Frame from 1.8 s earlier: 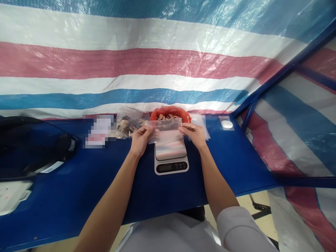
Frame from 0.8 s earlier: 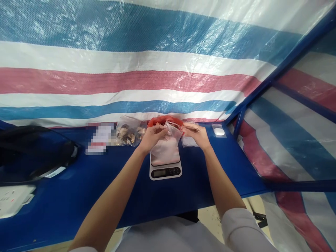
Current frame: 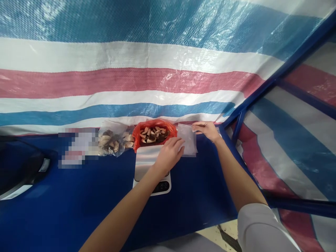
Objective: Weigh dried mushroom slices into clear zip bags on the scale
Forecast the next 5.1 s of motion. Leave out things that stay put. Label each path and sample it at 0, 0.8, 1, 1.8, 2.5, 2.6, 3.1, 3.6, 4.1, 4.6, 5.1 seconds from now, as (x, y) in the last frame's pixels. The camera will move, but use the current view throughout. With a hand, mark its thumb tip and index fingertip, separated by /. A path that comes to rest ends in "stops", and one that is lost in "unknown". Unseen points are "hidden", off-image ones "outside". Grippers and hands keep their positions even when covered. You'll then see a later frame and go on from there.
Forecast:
left hand: (183, 146)/(186, 143) (188, 152)/(189, 151) (189, 155)/(189, 153) (188, 155)/(187, 150) (149, 157)/(151, 149) (141, 159)/(142, 151) (134, 169)/(135, 157) (134, 169)/(136, 157) (134, 169)/(136, 158) (115, 156)/(121, 145) (111, 152)/(121, 144)
right hand: (192, 127)/(192, 125) (186, 134)/(181, 132) (184, 136)/(180, 132) (185, 135)/(181, 132) (182, 158)/(178, 154) (181, 160)/(177, 156) (176, 166)/(174, 157) (177, 166)/(173, 158) (176, 166)/(173, 158) (175, 161)/(171, 156) (173, 160)/(170, 155)

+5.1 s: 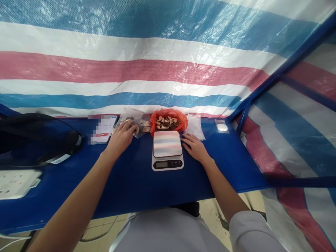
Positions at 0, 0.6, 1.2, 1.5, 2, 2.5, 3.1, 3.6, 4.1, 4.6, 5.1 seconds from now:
clear zip bag for mushroom slices: (129, 121) (130, 122) (130, 124) (129, 124) (128, 126) (158, 136) (161, 136) (162, 134) stops
left hand: (132, 133)/(139, 127) (133, 131)/(139, 129) (137, 131)/(138, 127) (137, 130)/(136, 126) (138, 130)/(135, 124) (148, 136)/(146, 135) (146, 135)/(142, 131) (165, 131)/(166, 131) (167, 121)/(165, 128) (169, 123)/(166, 127) (163, 123)/(159, 127)
right hand: (184, 144)/(180, 140) (184, 144)/(180, 140) (184, 144)/(180, 140) (185, 143)/(181, 139) (179, 140)/(174, 135) (172, 131)/(171, 123) (172, 131)/(173, 128) (165, 127)/(164, 123) (166, 124)/(164, 122) (167, 126)/(166, 128) (171, 122)/(170, 124)

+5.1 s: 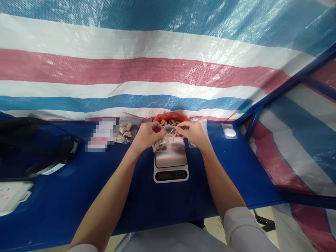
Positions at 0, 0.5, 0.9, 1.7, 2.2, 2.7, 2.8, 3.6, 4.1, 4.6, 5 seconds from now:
clear zip bag for mushroom slices: (166, 139) (167, 141) (167, 143) (167, 137) (165, 138) (163, 134) (161, 131) (165, 118) (170, 114) (171, 111) (171, 115)
left hand: (167, 131)/(163, 135) (168, 133)/(164, 136) (161, 134)/(161, 130) (169, 141)/(167, 126) (169, 140)/(167, 125) (162, 141)/(159, 134) (161, 138)/(157, 131) (164, 120)/(159, 110) (164, 106)/(163, 108) (171, 100)/(169, 103) (169, 108)/(165, 109)
right hand: (176, 129)/(175, 130) (174, 133)/(174, 137) (176, 134)/(174, 136) (179, 129)/(176, 129) (165, 135)/(167, 139) (171, 127)/(168, 126) (172, 126)/(170, 125) (179, 112)/(177, 112) (181, 112)/(180, 114) (181, 113)/(179, 114) (183, 116)/(181, 117)

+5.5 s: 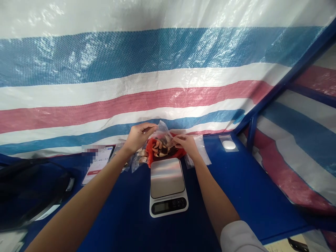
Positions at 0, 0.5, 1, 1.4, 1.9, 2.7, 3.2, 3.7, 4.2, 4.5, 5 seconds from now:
clear zip bag for mushroom slices: (163, 134) (163, 134) (157, 133) (151, 134) (152, 147) (163, 169) (159, 173) (160, 173) (161, 175) (162, 179) (162, 180)
left hand: (159, 128)/(158, 129) (159, 129)/(158, 130) (151, 127)/(152, 128) (144, 129)/(143, 127) (139, 145)/(139, 146) (147, 165)/(147, 163) (156, 161)/(157, 155) (154, 159)/(155, 158) (155, 161)/(157, 160) (161, 161)/(162, 163) (159, 160)/(162, 163)
right hand: (173, 138)/(172, 139) (175, 137)/(174, 137) (169, 138)/(167, 139) (167, 136)/(165, 136) (170, 142)/(172, 136) (176, 160)/(178, 155) (170, 161)/(170, 155) (171, 158)/(172, 152) (171, 158)/(171, 154) (169, 160)/(169, 156) (167, 161)/(168, 160)

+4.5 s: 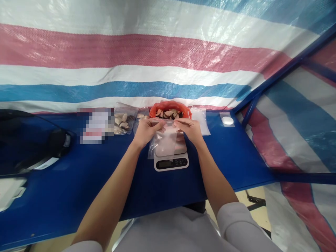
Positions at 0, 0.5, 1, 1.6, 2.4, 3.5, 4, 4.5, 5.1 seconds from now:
clear zip bag for mushroom slices: (165, 140) (166, 140) (189, 132) (203, 119) (199, 119) (200, 119) (199, 122) stops
left hand: (167, 123)/(165, 126) (165, 121)/(166, 126) (190, 114)/(190, 120) (197, 116)/(198, 114) (201, 133)/(200, 131) (199, 130)/(196, 126) (156, 136)/(156, 130) (151, 145)/(151, 135) (151, 145)/(151, 135)
right hand: (174, 123)/(172, 121) (173, 123)/(172, 124) (202, 116)/(199, 114) (211, 106)/(208, 108) (201, 114)/(198, 111) (200, 117)/(194, 114) (193, 141)/(189, 135) (190, 142)/(186, 135) (190, 143)/(185, 135)

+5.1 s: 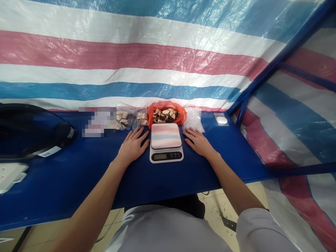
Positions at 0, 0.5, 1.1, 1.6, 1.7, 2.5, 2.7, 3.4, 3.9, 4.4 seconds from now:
clear zip bag with mushroom slices: (141, 118) (141, 118) (141, 118) (139, 118) (138, 118) (155, 119) (156, 121) (158, 127) stops
left hand: (148, 140)/(148, 132) (145, 133)/(145, 130) (143, 125)/(146, 116) (139, 121)/(141, 118) (137, 121)/(138, 117) (144, 122)/(140, 118) (147, 122)/(144, 119) (155, 126)/(157, 123) (161, 116)/(160, 122) (165, 111)/(161, 120)
right hand: (186, 139)/(181, 133) (186, 138)/(182, 133) (184, 135)/(180, 131) (185, 135)/(180, 131) (185, 135)/(180, 131) (166, 119)/(164, 111) (167, 119)/(165, 113) (163, 122)/(163, 121) (163, 116)/(161, 113) (163, 116)/(161, 113)

